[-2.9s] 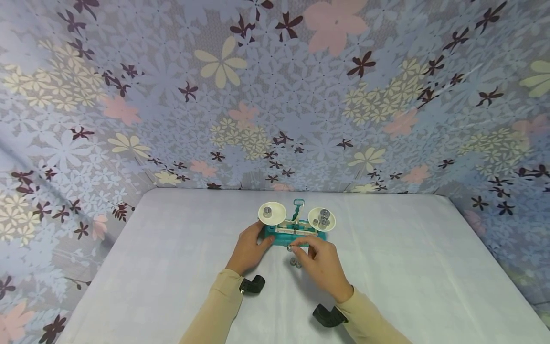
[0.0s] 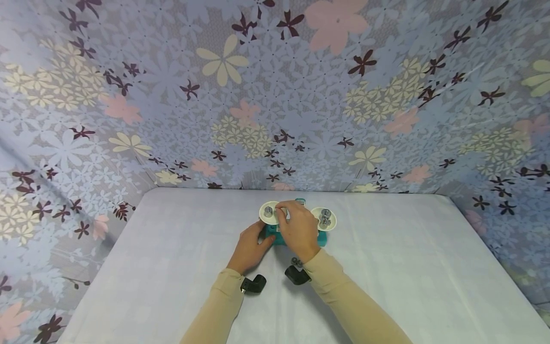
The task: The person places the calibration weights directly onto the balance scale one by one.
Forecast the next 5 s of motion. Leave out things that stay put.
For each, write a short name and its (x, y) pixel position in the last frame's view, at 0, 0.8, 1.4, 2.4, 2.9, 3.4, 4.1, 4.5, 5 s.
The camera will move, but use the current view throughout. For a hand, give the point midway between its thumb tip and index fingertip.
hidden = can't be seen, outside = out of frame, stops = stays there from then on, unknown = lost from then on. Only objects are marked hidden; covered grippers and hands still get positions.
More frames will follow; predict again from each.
right hand: (284, 207) (281, 205) (281, 205) (286, 213) (289, 221) (294, 230) (304, 247) (307, 254) (307, 257)

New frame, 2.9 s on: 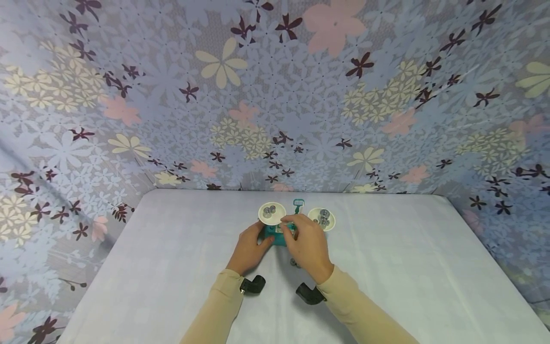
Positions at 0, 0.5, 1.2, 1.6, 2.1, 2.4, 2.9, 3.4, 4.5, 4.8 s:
right hand: (288, 222) (293, 231) (302, 247) (305, 255) (306, 257) stops

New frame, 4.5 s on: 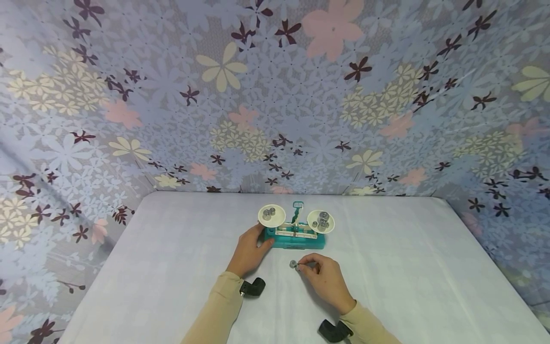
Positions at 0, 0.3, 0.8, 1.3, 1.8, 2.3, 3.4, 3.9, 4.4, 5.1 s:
small metal calibration weight: (297, 268) (297, 267) (294, 261) (288, 254) (280, 247) (275, 239) (269, 226) (268, 222) stops
right hand: (305, 264) (305, 263) (302, 257) (296, 250) (287, 244) (282, 236) (277, 223) (277, 219) stops

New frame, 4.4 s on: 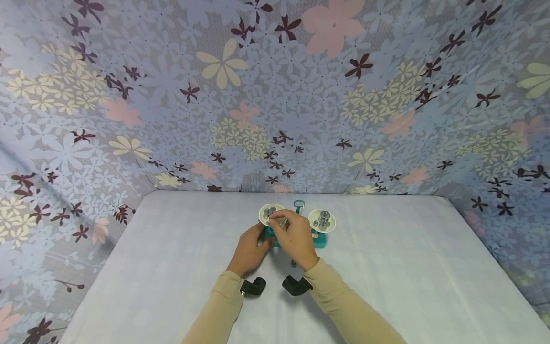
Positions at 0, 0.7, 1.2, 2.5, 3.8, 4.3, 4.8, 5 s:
right hand: (277, 217) (277, 217) (281, 217) (295, 237) (301, 250) (302, 254) stops

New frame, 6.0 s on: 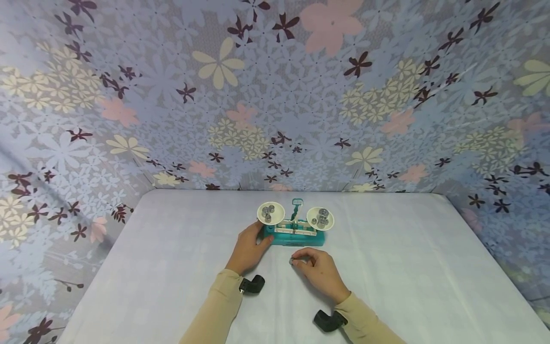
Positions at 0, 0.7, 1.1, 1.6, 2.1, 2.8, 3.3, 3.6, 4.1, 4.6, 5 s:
small metal calibration weight: (291, 262) (291, 262) (292, 262) (291, 262) (292, 261) (292, 258) (290, 254) (289, 250) (287, 242) (286, 234) (284, 229)
right hand: (299, 258) (298, 259) (299, 259) (299, 257) (299, 257) (299, 254) (298, 251) (298, 248) (297, 240) (295, 232) (293, 228)

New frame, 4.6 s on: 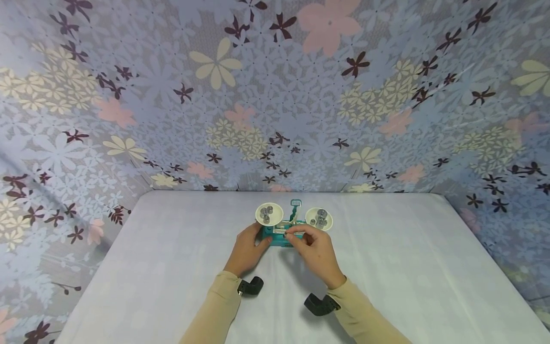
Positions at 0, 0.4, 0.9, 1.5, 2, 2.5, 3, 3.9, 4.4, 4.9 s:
small metal calibration weight: (284, 235) (282, 230) (281, 225) (277, 221) (274, 218) stops
right hand: (293, 233) (291, 229) (290, 222) (285, 218) stops

